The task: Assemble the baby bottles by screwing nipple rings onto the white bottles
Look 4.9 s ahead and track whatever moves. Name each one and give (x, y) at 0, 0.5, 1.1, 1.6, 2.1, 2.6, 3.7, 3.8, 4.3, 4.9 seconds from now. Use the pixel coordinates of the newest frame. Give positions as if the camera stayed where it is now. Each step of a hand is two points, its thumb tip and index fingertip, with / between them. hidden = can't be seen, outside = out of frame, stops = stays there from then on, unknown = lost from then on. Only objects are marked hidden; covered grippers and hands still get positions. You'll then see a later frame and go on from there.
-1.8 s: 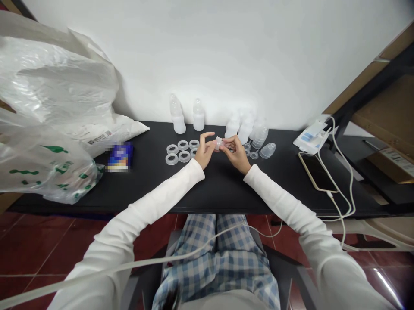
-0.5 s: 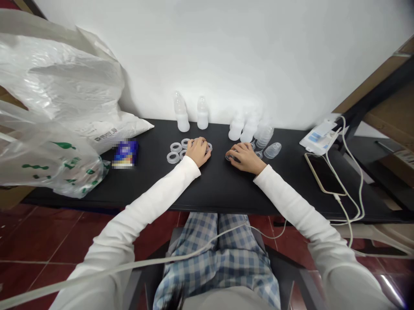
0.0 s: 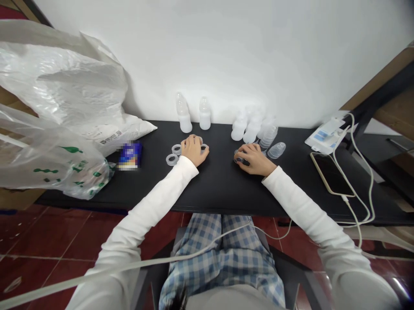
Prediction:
white baby bottle: (185, 121) (185, 119) (228, 146) (226, 155) (219, 153) (223, 147) (224, 119) (226, 119) (231, 118) (231, 118)
white screw ring: hidden hidden (242, 149) (242, 155) (234, 153) (235, 147) (269, 134) (269, 135) (246, 144) (239, 146)
clear dome cap: hidden hidden (251, 151) (249, 156) (242, 154) (244, 149) (279, 136) (279, 136) (256, 146) (249, 146)
left hand: (206, 147)/(201, 143) (190, 124)/(176, 112) (224, 147)/(228, 136) (229, 162)/(231, 147) (221, 161)/(222, 145) (221, 151)/(222, 137) (225, 125)/(220, 116) (225, 125)/(220, 114) (248, 145)/(246, 139) (238, 144)/(235, 145)
right hand: (238, 161)/(235, 159) (240, 153)/(235, 152) (249, 148)/(245, 139) (247, 149)/(240, 150) (237, 158)/(230, 157) (236, 154)/(236, 142) (272, 137)/(279, 128) (271, 137)/(278, 128) (251, 139)/(254, 143) (248, 138)/(248, 146)

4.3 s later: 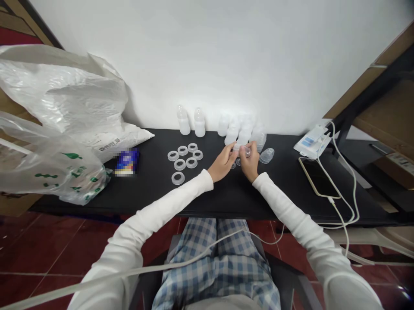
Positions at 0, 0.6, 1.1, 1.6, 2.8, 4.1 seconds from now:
white screw ring: (237, 150) (231, 152) (228, 152) (223, 155) (222, 155) hidden
clear dome cap: (246, 152) (240, 152) (237, 152) (229, 156) (230, 156) hidden
left hand: (238, 151)/(237, 146) (229, 150)/(227, 151) (227, 148)/(221, 158) (223, 150)/(215, 155) (224, 152)/(217, 157) (219, 149)/(217, 156)
right hand: (241, 145)/(244, 149) (239, 145)/(239, 152) (233, 146)/(237, 154) (222, 160)/(226, 157) (220, 159)/(224, 152) (214, 243)/(202, 243)

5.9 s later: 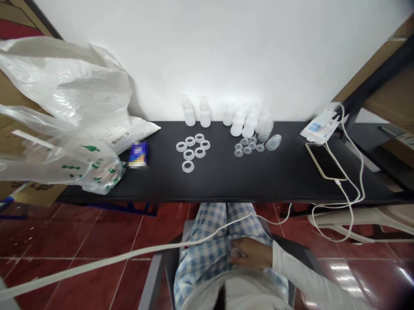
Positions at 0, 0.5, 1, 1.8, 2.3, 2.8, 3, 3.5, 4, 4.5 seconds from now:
white screw ring: (237, 253) (271, 211) (227, 126) (230, 134) (223, 136) (222, 146) (226, 139) (218, 143) (223, 138) (226, 138)
clear dome cap: hidden hidden (234, 124) (238, 133) (229, 135) (229, 145) (234, 137) (232, 137) (275, 140) hidden
clear silicone nipple: hidden (270, 212) hidden hidden hidden hidden (230, 138) (220, 142) (226, 138) (229, 137)
right hand: (233, 263)/(231, 256) (273, 242)/(256, 207) (233, 119)/(229, 119) (234, 125)/(233, 130) (220, 137)/(222, 133) (232, 144)/(227, 149) (235, 141)/(230, 133) (238, 141)/(232, 143) (272, 135)/(273, 132) (253, 132)/(256, 126)

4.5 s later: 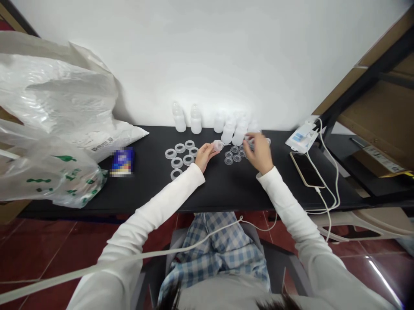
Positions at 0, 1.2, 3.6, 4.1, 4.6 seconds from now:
white screw ring: (217, 146) (214, 136) stops
clear silicone nipple: (220, 145) (260, 159) stops
left hand: (215, 142)/(212, 149) (215, 136)/(212, 134) unknown
right hand: (243, 142)/(246, 136) (260, 160)/(258, 156) unknown

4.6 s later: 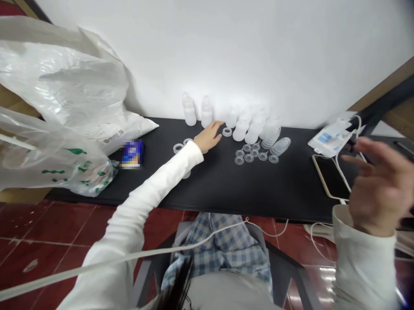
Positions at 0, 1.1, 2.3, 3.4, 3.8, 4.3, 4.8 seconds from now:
white baby bottle: (206, 115) (207, 116) (221, 150) (227, 144) (216, 142) (225, 126) (229, 123)
white screw ring: hidden hidden (237, 150) (243, 143) (240, 136) (252, 140) (243, 143)
clear dome cap: hidden hidden (246, 151) (252, 144) (249, 140) (261, 142) (253, 146)
left hand: (220, 132)/(223, 123) (201, 148)/(201, 137) (226, 156)/(227, 145) (226, 151)/(228, 140) (211, 126)/(216, 141) (228, 130)/(221, 124) (233, 140)/(234, 142)
right hand: (360, 178)/(365, 146) (201, 107)/(202, 98) (233, 155)/(237, 145) (248, 130)/(243, 142) (245, 144)/(239, 144) (252, 138)/(256, 132) (245, 141)/(249, 140)

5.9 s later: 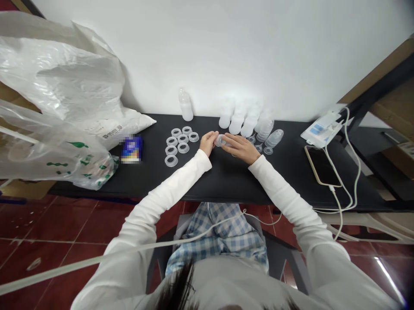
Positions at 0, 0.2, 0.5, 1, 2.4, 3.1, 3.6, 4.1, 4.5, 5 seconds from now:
capped white baby bottle: (186, 104) (186, 104) (186, 104) (186, 104) (186, 104) (186, 104) (185, 103) (193, 103) (208, 107) (230, 144)
white screw ring: (219, 140) (217, 144) (216, 143) (215, 141) (208, 141) (185, 130) hidden hidden hidden (185, 128)
clear dome cap: (224, 141) (223, 145) (268, 128) (279, 131) stops
clear silicone nipple: hidden hidden (218, 143) (218, 140) (221, 140) (227, 138) hidden hidden hidden hidden
left hand: (221, 128)/(213, 141) (218, 129)/(212, 141) (214, 131)/(210, 141) (213, 129)/(211, 140) (209, 130)/(209, 141) (199, 144)/(196, 142) (199, 115)/(181, 99) (200, 112)/(188, 104) (206, 122)/(199, 109) (225, 153)/(225, 139)
right hand: (227, 147)/(220, 150) (227, 150)/(223, 154) (261, 127)/(264, 122) (274, 125)/(279, 123) (223, 143)/(222, 145) (226, 141)/(222, 138) (220, 147)/(217, 147) (221, 146)/(218, 146) (232, 140)/(232, 128) (247, 131)/(237, 140)

